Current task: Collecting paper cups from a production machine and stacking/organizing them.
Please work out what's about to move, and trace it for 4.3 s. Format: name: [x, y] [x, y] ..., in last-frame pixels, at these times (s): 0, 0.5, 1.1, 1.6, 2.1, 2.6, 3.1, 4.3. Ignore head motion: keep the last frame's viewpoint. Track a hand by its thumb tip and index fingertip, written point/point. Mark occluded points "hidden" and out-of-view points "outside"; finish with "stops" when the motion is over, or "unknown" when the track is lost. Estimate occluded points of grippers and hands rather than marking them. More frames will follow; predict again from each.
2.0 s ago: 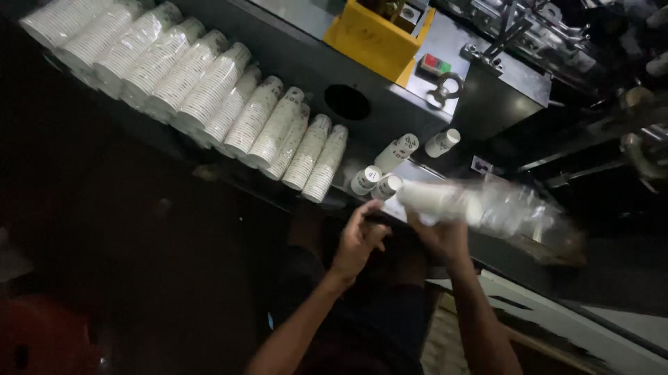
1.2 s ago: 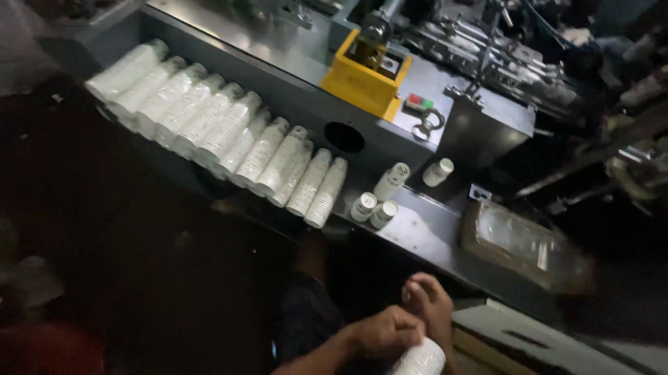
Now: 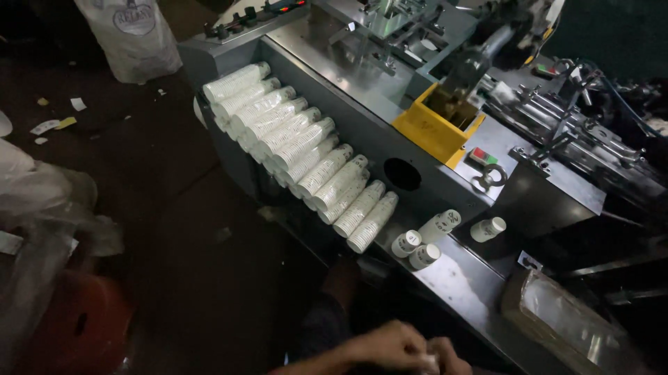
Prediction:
plastic-sleeved paper cup stack: [304, 143] [303, 139] outside [432, 369] [460, 294] [462, 261] [466, 263] outside
left hand: [422, 353]/[412, 349] [293, 152]/[287, 158] [413, 361]/[415, 329] [407, 346]/[411, 338] [439, 319]/[442, 286] [433, 306]/[430, 292] [437, 309]/[433, 292] [437, 362]/[437, 373]

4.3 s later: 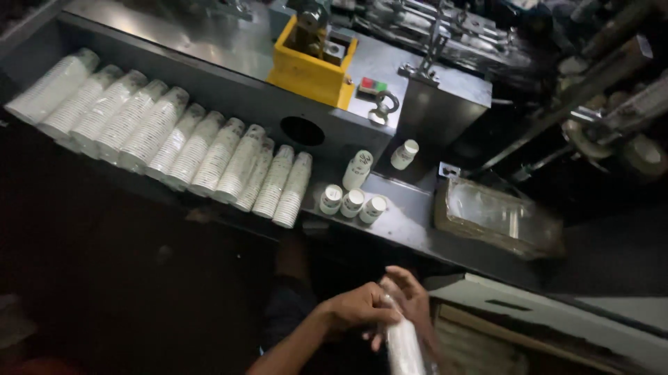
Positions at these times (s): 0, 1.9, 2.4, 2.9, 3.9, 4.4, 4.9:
plastic-sleeved paper cup stack: [240, 162] [384, 331] [417, 252] [404, 210] [387, 300] [384, 328] [389, 320]
left hand: [391, 301]/[395, 309] [360, 297]/[365, 303] [396, 275]/[393, 248] [391, 267]/[386, 253] [380, 277]/[378, 268] [372, 293]/[381, 304] [385, 295]/[380, 290]

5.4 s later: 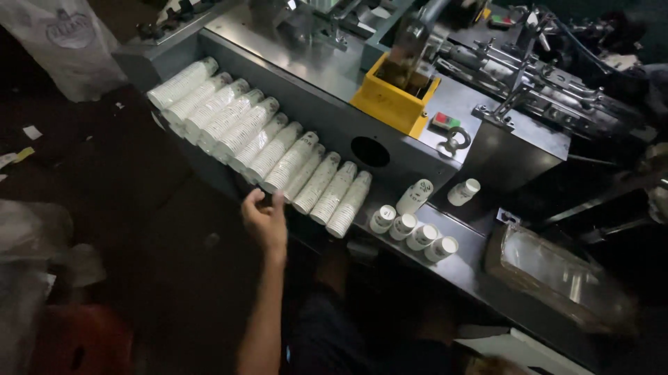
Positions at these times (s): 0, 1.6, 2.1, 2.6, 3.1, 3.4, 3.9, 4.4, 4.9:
plastic-sleeved paper cup stack: [290, 161] outside [466, 315] [470, 266] [473, 267] [483, 270] [463, 337] [469, 370] outside
left hand: [282, 192]/[264, 190] [406, 343]/[413, 322] [450, 342]/[452, 309] [442, 311]/[437, 282] [449, 312]/[446, 296] [450, 312]/[444, 290] [459, 330]/[460, 303] [459, 357]/[468, 325] outside

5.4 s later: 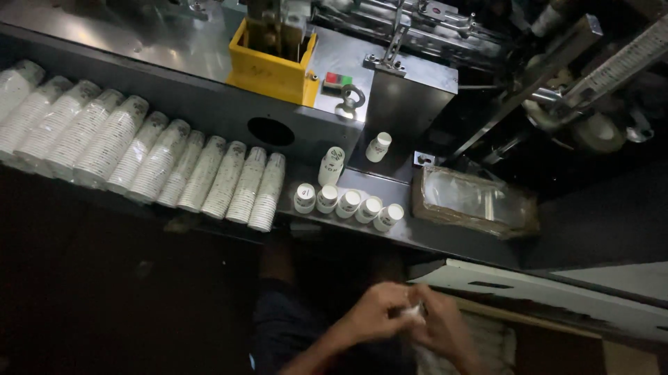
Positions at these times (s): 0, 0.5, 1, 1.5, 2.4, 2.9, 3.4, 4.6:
plastic-sleeved paper cup stack: [267, 192] [267, 192] [267, 192] [267, 192] [259, 196] [345, 321] [356, 333] [339, 191]
short stack of paper cups: [348, 204] [348, 204] [348, 204] [351, 200] [358, 167] stops
short stack of paper cups: [368, 209] [368, 209] [372, 205] [388, 193] stops
short stack of paper cups: [388, 217] [388, 217] [384, 194] [400, 181] stops
left hand: [412, 313]/[409, 299] [364, 275]/[365, 272] [329, 276]/[329, 272] [320, 277]/[319, 271] [258, 223]/[256, 223] [335, 318]/[330, 300] [347, 315]/[350, 302] [339, 245]/[332, 234]
right hand: [400, 321]/[404, 292] [393, 248]/[414, 218] [372, 207]/[383, 188] [342, 210]/[364, 187] [344, 225]/[363, 200] [339, 293]/[328, 275] [443, 316]/[434, 310] [332, 215]/[335, 198]

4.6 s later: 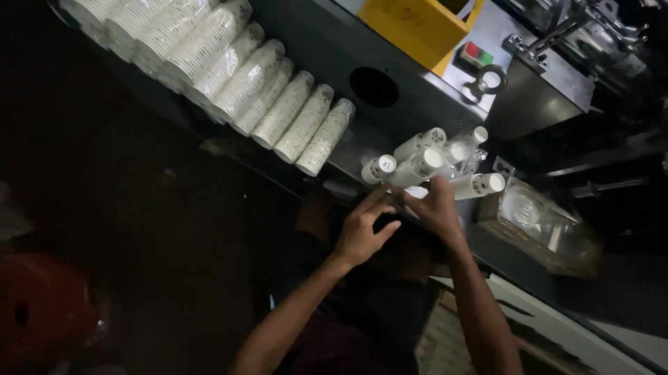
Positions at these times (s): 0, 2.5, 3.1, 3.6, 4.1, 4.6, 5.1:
plastic-sleeved paper cup stack: [205, 44] [188, 26] [396, 325] [406, 313] [441, 235] [437, 178] [436, 179]
left hand: [397, 224]/[393, 211] [183, 39]/[172, 57] [406, 333]/[403, 301] [385, 279]/[390, 268] [416, 260]/[412, 228] [407, 237]/[404, 218] [412, 237]/[407, 219]
right hand: [399, 191]/[406, 175] [424, 280]/[423, 270] [386, 283]/[376, 271] unknown

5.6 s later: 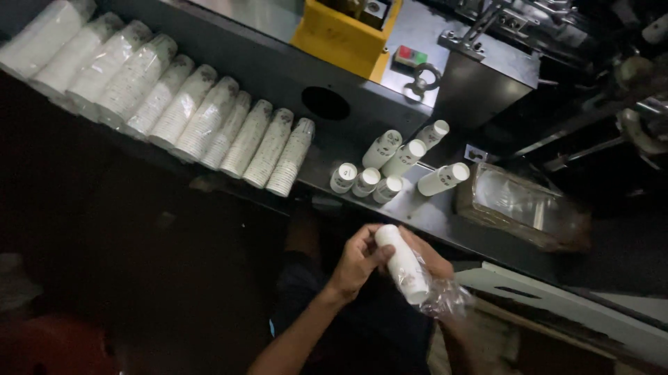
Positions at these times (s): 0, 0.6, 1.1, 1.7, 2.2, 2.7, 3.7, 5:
plastic-sleeved paper cup stack: [402, 264] [431, 328] hidden hidden hidden hidden hidden hidden
plastic-sleeved paper cup stack: [136, 79] [136, 79] [136, 79] [143, 50] [380, 326] [413, 303] [425, 183] [424, 312]
left hand: [389, 246]/[391, 231] [416, 285]/[425, 302] [412, 296]/[416, 276] [125, 79]/[123, 89] [408, 299]/[404, 265] [390, 306]/[394, 285] [406, 246]/[402, 230] [417, 264]/[424, 274]
right hand: [409, 261]/[412, 233] [415, 274]/[413, 261] unknown

